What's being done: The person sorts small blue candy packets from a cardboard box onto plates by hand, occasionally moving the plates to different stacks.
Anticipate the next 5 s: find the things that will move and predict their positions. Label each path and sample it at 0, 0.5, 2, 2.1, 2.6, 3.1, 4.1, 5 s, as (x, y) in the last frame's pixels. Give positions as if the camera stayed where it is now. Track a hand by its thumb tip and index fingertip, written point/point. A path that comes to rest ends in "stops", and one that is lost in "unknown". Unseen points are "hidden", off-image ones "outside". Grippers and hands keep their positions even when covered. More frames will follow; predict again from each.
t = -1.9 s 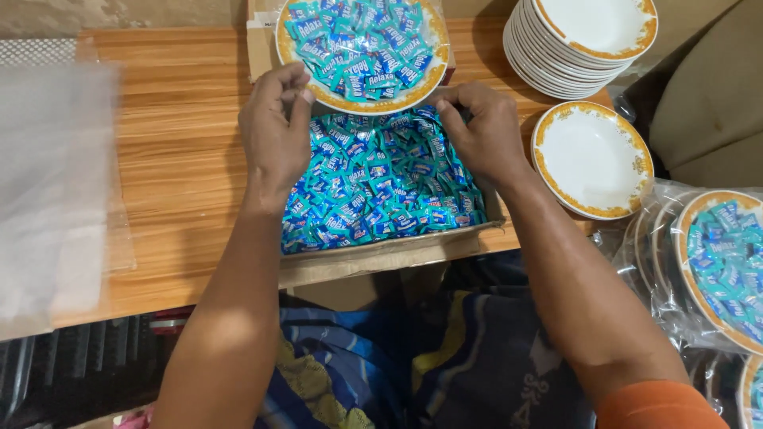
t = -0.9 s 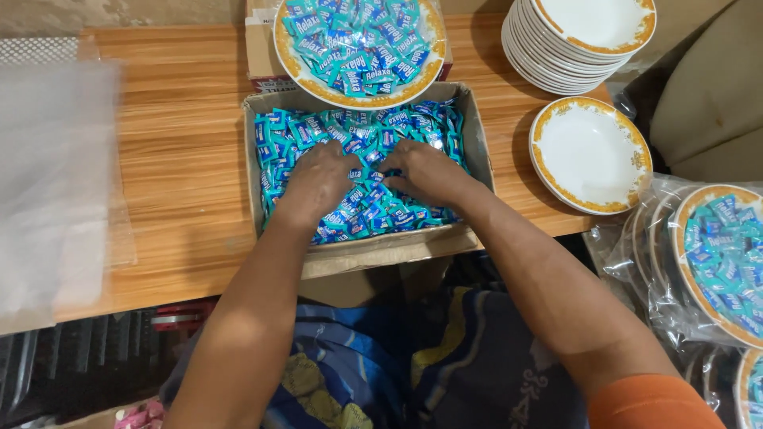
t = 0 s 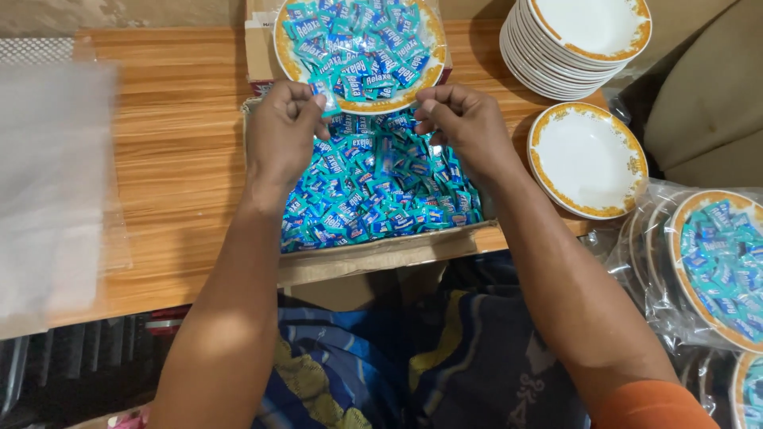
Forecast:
blue candy packet: hidden hidden (329, 128) (325, 122) (334, 99) (329, 80) hidden hidden
left hand: (320, 96)/(318, 100) (314, 134)/(321, 136) (326, 126)/(316, 103) (323, 120)/(317, 94) (312, 104)/(327, 90) (317, 82)/(317, 85) (324, 157)/(333, 151) (315, 137)/(317, 119)
right hand: (427, 103)/(417, 98) (394, 162)/(376, 152) (415, 91)/(413, 76) (427, 87)/(428, 67) (429, 114)/(417, 113) (413, 134)/(406, 137) (420, 151)/(409, 143) (404, 128)/(400, 126)

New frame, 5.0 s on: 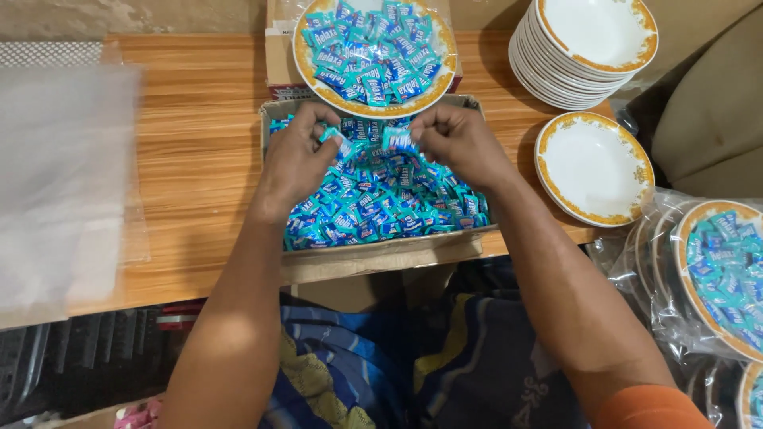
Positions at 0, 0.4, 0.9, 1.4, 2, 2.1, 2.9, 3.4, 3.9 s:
blue candy packet: (335, 142) (351, 112) (354, 91) (352, 91) (352, 91) (352, 91) (352, 91) (352, 91) hidden
blue candy packet: (399, 141) (391, 92) (391, 92) (391, 92) (391, 92) (391, 92) hidden hidden hidden
blue candy packet: hidden hidden hidden hidden (413, 157) (420, 146) (410, 81) (410, 81) hidden
blue candy packet: hidden hidden hidden hidden hidden hidden (351, 155) (382, 141) (405, 84)
left hand: (330, 140)/(332, 123) (333, 116)/(342, 104) (342, 102)/(342, 73) (337, 165)/(344, 165) (343, 180)/(345, 164) (341, 175)/(344, 162) (348, 154)/(349, 148) (374, 143)/(375, 124) (352, 162)/(354, 158)
right hand: (416, 133)/(412, 131) (439, 104)/(434, 93) (442, 120)/(431, 122) (415, 172)/(406, 158) (418, 151)/(413, 146) (426, 136)/(421, 121) (456, 106)/(446, 107) (393, 148)/(398, 138) (420, 93)/(421, 78)

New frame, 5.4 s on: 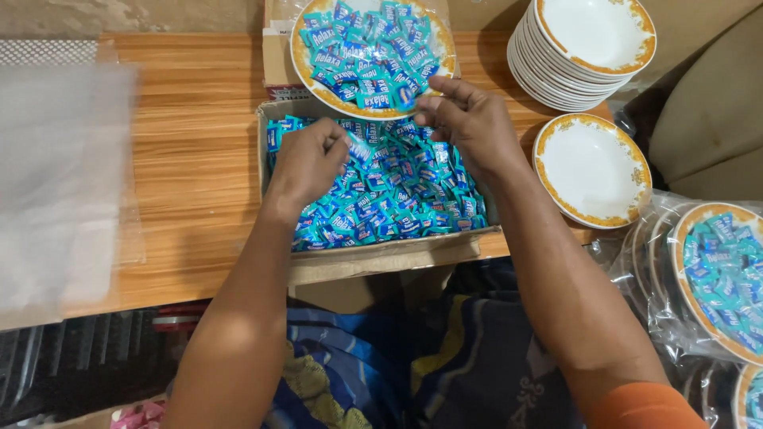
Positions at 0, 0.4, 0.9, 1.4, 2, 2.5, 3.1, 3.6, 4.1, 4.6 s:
blue candy packet: (358, 150) (351, 85) hidden hidden hidden hidden hidden hidden hidden hidden
left hand: (343, 141)/(347, 152) (339, 96)/(328, 76) (336, 98)/(316, 73) (337, 96)/(316, 73) (324, 91)/(306, 62) (317, 91)/(300, 60) (318, 106)/(318, 101) (335, 98)/(323, 96) (351, 108)/(319, 85) (353, 112)/(314, 91)
right hand: (425, 100)/(429, 81) (434, 104)/(428, 89) (353, 143)/(360, 86) (350, 99)/(364, 63) (381, 116)/(384, 76) (419, 98)/(419, 95) (410, 109)/(420, 96) (452, 77)/(451, 75) (443, 82)/(435, 91) (412, 121)/(408, 116)

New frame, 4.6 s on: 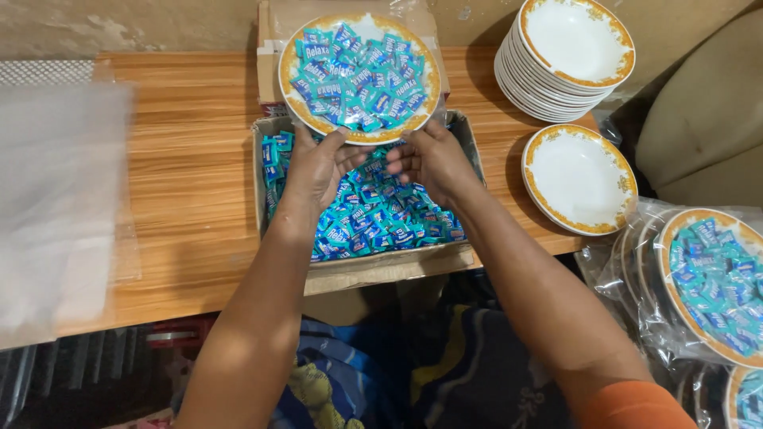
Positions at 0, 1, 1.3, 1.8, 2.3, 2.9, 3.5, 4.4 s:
gold-rimmed plate filled with blue candies: (360, 79) (370, 76) (385, 69) (384, 72) (377, 58) (372, 54) (372, 54) (375, 74)
clear plastic bag: (360, 74) (368, 76) (383, 82) (383, 94) (381, 105) (379, 102) (379, 104) (375, 85)
left hand: (346, 127)/(307, 108) (308, 148)/(317, 141) (305, 158)/(311, 155) (319, 126)/(328, 140) (329, 161)/(324, 162) (323, 160)/(325, 163) (318, 164)/(313, 162) (316, 138)/(321, 133)
right hand: (403, 135)/(399, 130) (395, 122)/(416, 111) (411, 111)/(437, 102) (410, 118)/(440, 101) (402, 108)/(442, 94) (374, 194)/(353, 191) (462, 126)/(454, 131) (438, 125)/(433, 126)

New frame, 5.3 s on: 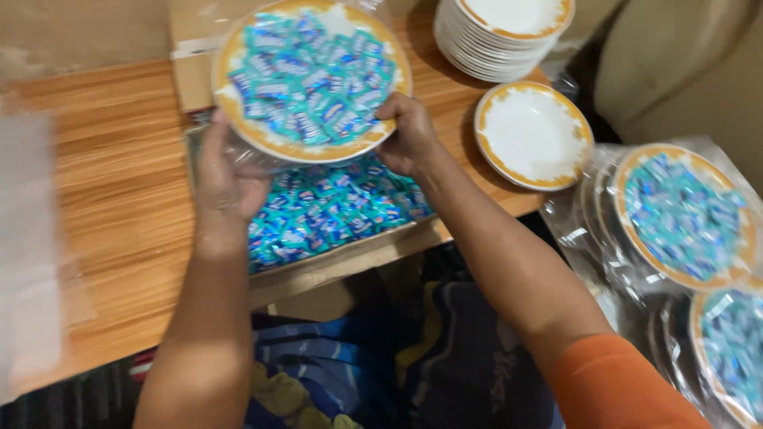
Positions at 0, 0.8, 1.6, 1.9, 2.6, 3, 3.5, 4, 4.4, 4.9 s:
gold-rimmed plate filled with blue candies: (312, 79) (655, 178) outside outside outside outside hidden hidden hidden hidden
clear plastic bag: (310, 88) (637, 183) outside outside outside outside hidden hidden hidden hidden
empty white gold-rimmed plate: (534, 135) (534, 135) (534, 135) (534, 135) (528, 138) (537, 138) (517, 91) (302, 70) (280, 53) (280, 59)
left hand: (222, 100)/(249, 105) (544, 183)/(537, 184) (713, 337)/(703, 343) (730, 313)/(705, 317) (505, 153)/(501, 156) (509, 144)/(499, 150) (442, 121)/(441, 107) (254, 118)/(206, 89) (228, 101)/(218, 87) (228, 140)/(237, 139)
right hand: (376, 108)/(361, 94) (731, 186)/(735, 145) outside outside (569, 118)/(573, 110) (574, 120)/(577, 123) (574, 70)/(581, 67) (383, 60)/(378, 54) (359, 67)/(358, 47) (341, 191)/(341, 183)

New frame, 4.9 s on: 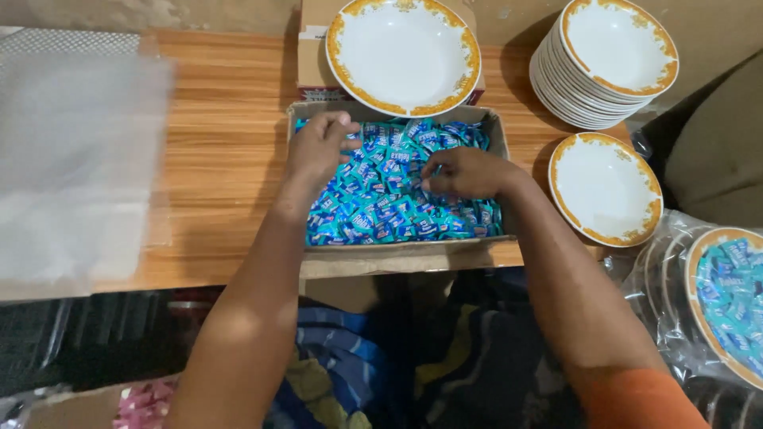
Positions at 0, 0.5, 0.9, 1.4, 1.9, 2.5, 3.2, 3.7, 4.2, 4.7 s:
clear plastic bag: (81, 169) (81, 169) (81, 169) (81, 169) (102, 172) (187, 170) (348, 70) (376, 62) (390, 71) (389, 66)
left hand: (344, 116)/(347, 117) (358, 227)/(361, 188) (359, 171)/(360, 132) (204, 188)/(162, 175) (162, 210)/(161, 207) (237, 145)/(238, 146) (353, 161)/(340, 155) (319, 118)/(318, 117) (381, 147)/(339, 88) (334, 116)/(325, 95)
right hand: (428, 187)/(425, 180) (403, 235)/(393, 188) (432, 178)/(425, 135) (339, 203)/(329, 201) (266, 228)/(261, 226) (253, 219)/(250, 187) (383, 103)/(397, 123) (451, 105)/(425, 119) (452, 111)/(452, 124) (451, 117)/(442, 129)

